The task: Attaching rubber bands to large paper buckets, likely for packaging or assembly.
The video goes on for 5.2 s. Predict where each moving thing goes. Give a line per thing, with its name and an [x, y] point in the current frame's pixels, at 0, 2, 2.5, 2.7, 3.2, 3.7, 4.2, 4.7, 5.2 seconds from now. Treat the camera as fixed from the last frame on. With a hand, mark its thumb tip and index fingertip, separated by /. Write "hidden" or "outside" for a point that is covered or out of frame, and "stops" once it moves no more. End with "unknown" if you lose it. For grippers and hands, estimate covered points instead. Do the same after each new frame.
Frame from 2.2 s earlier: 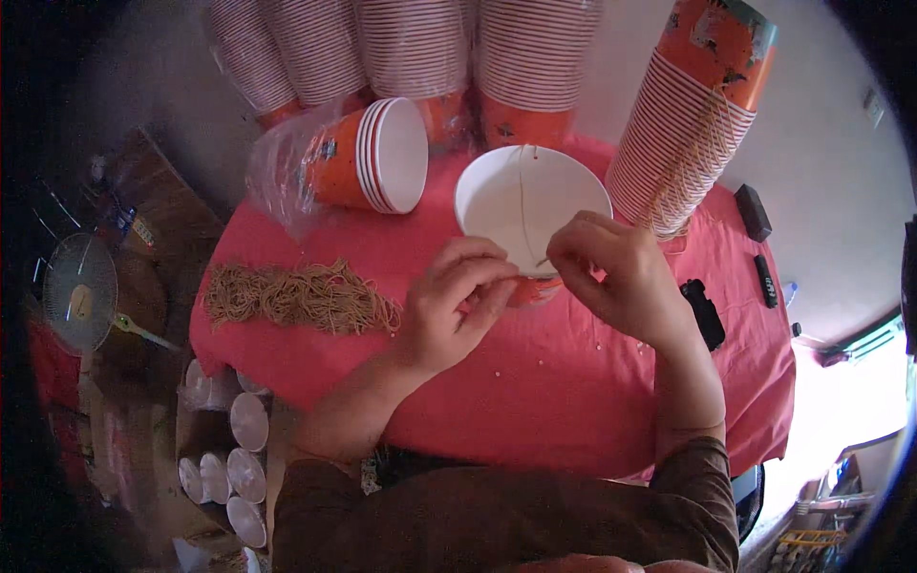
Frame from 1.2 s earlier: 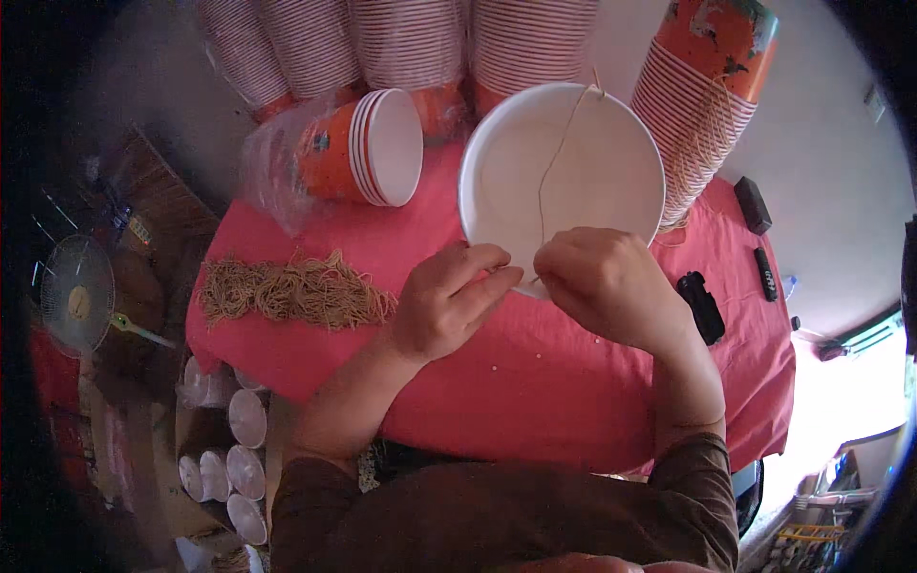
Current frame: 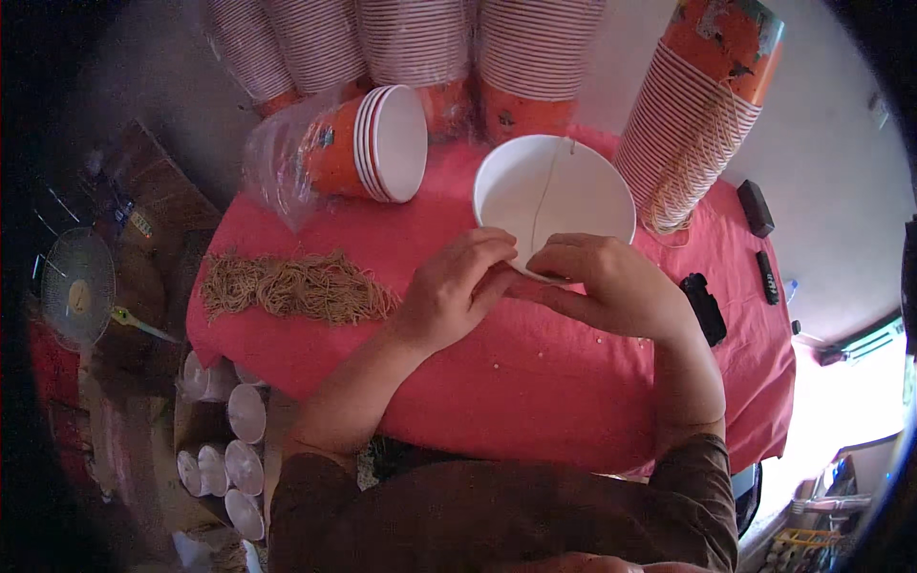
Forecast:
twine handle string: [542, 203] [532, 243] [556, 239] [535, 238] [536, 244] [568, 180] [568, 181] [564, 189] [566, 189]
left hand: [509, 277]/[513, 251] [517, 241]/[523, 240] [520, 255]/[525, 249] [515, 246]/[521, 239] [521, 257]/[527, 249] [529, 264]/[535, 250] [532, 271]/[532, 259] [522, 263]/[518, 254] [520, 262]/[521, 252]
right hand: [539, 291]/[544, 279] [554, 261]/[552, 245] [586, 244]/[587, 233] [560, 268]/[559, 254] [553, 261]/[551, 240] [542, 271]/[537, 244] [541, 259]/[550, 250] [542, 254]/[547, 257] [540, 254]/[553, 258]

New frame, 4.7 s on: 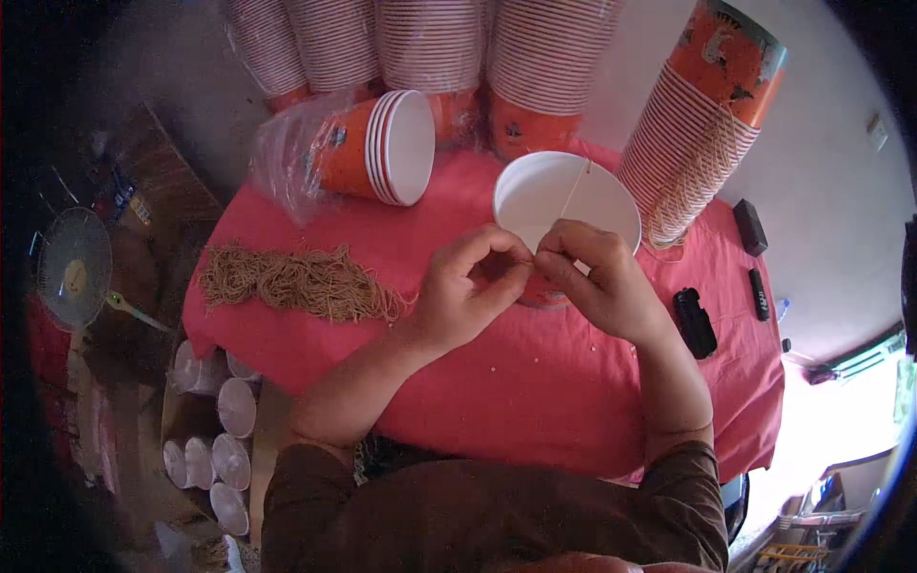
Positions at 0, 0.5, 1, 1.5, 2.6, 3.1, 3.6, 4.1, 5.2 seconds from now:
twine handle string: [569, 201] [570, 200] [527, 260] [529, 259] [543, 252] [533, 241] [535, 247] [538, 250] [543, 238]
left hand: [525, 268]/[522, 260] [523, 267]/[524, 258] [509, 252]/[516, 254] [510, 245]/[519, 254] [525, 260]/[529, 253] [515, 250]/[521, 243] [519, 254]/[525, 246] [522, 255]/[525, 247] [515, 248]/[514, 241]
right hand: [545, 260]/[549, 264] [543, 261]/[554, 265] [537, 270]/[544, 251] [537, 269]/[543, 252] [556, 253]/[553, 236] [552, 250]/[545, 227] [551, 251]/[551, 244] [555, 254]/[554, 245] [568, 241]/[566, 233]

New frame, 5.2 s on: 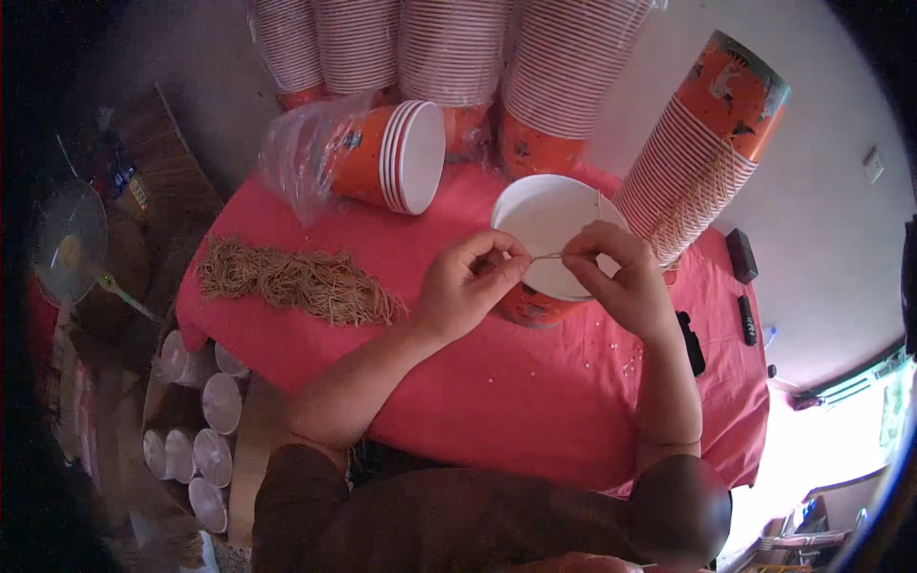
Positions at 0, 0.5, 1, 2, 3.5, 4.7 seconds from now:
orange paper bucket: [553, 244] [553, 244] [553, 244] [575, 239] [554, 217] [564, 228]
twine handle string: [549, 256] [548, 270] [560, 250] [534, 280] [590, 226] [590, 240]
left hand: [522, 264]/[521, 257] [535, 284]/[536, 272] [522, 277]/[519, 266] [513, 264]/[524, 268] [517, 250]/[522, 261] [514, 254]/[512, 266]
right hand: [572, 261]/[571, 253] [567, 268]/[567, 264] [599, 240]/[603, 234] [561, 315]/[538, 292] [539, 289]/[539, 286] [522, 311]/[513, 293]

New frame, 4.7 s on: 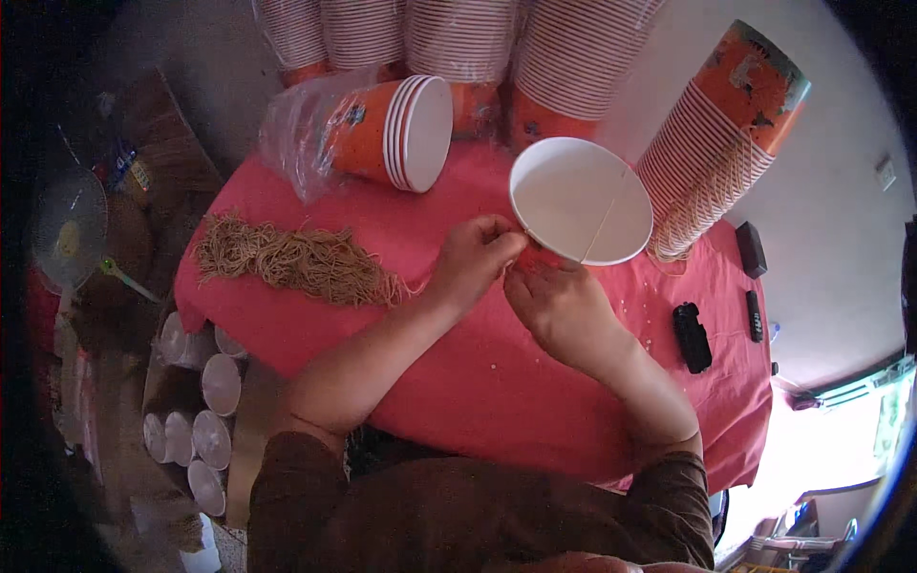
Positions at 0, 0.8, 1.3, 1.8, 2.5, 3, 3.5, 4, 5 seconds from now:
orange paper bucket: [576, 209] [578, 206] [562, 194] [593, 235] [814, 81] [782, 58] [759, 72] [754, 87] [753, 85]
twine handle string: [602, 223] [527, 246] [568, 246] [556, 266] [737, 148] [802, 103] [774, 110] [773, 124] [769, 125]
left hand: [522, 236]/[519, 248] [508, 215]/[519, 192] [513, 230]/[515, 216] [506, 216]/[510, 203] [533, 279]/[538, 266] [529, 285]/[537, 273] [526, 286]/[532, 276] stops
right hand: [529, 295]/[520, 277] [546, 290]/[538, 275] [625, 268]/[615, 236] [666, 304]/[670, 236] unknown

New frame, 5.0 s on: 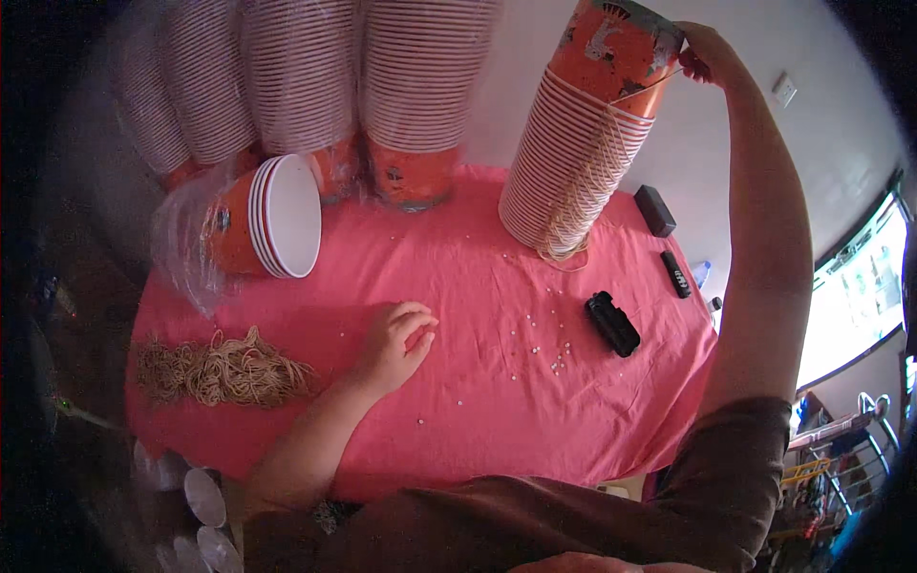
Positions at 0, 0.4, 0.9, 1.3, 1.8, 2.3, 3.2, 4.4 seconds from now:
orange paper bucket: [294, 215] [294, 215] [294, 215] [294, 215] [294, 215] [294, 215] [346, 241] [435, 256]
left hand: [431, 334]/[432, 325] [432, 334]/[433, 325] [430, 332]/[430, 323] [431, 332]/[432, 323] [428, 328]/[429, 318] [323, 256]/[320, 243] [288, 245]/[266, 216] [404, 317]/[358, 243]
right hand: [674, 23]/[669, 40] [676, 26]/[674, 46] [669, 18]/[668, 49] [689, 58]/[682, 74] [585, 230]/[588, 229] [358, 282]/[355, 251] [402, 251]/[397, 250] [421, 299]/[423, 287]

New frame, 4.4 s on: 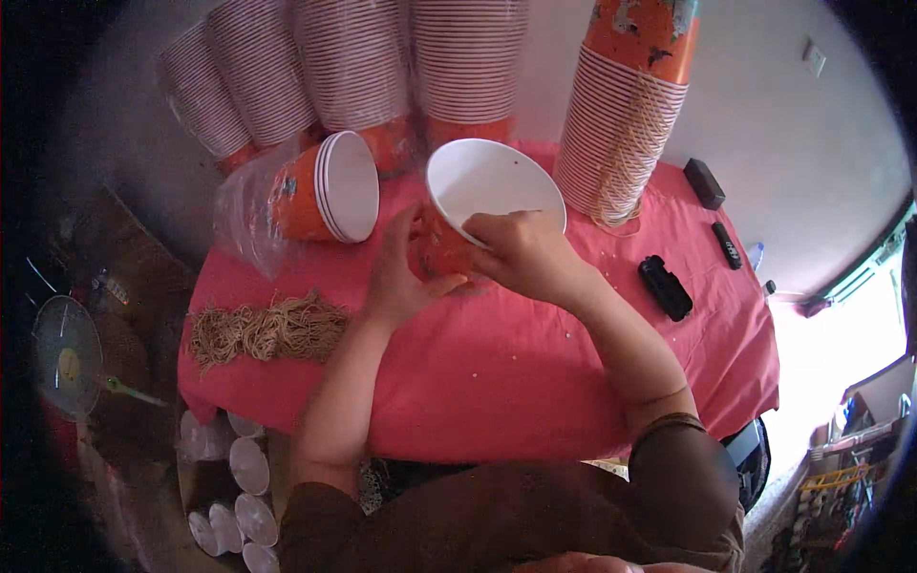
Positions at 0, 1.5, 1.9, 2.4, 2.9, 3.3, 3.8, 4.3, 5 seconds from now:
twine handle string: hidden hidden hidden [389, 326] [387, 311] [387, 303] [390, 283] [385, 305] [391, 306]
left hand: [459, 276]/[415, 206] [381, 314]/[369, 308] [390, 339]/[383, 329] [391, 329]/[390, 323] [388, 295]/[385, 283] [382, 279]/[378, 265] [379, 270]/[378, 258] [380, 275]/[378, 259] [393, 285]/[383, 276]
right hand: [475, 251]/[477, 239] [466, 275]/[472, 267] [466, 276]/[472, 269] [468, 275]/[475, 267] [469, 275]/[476, 267] [468, 276]/[476, 267] [469, 275]/[475, 266] [467, 275]/[478, 267] [460, 281]/[469, 264]

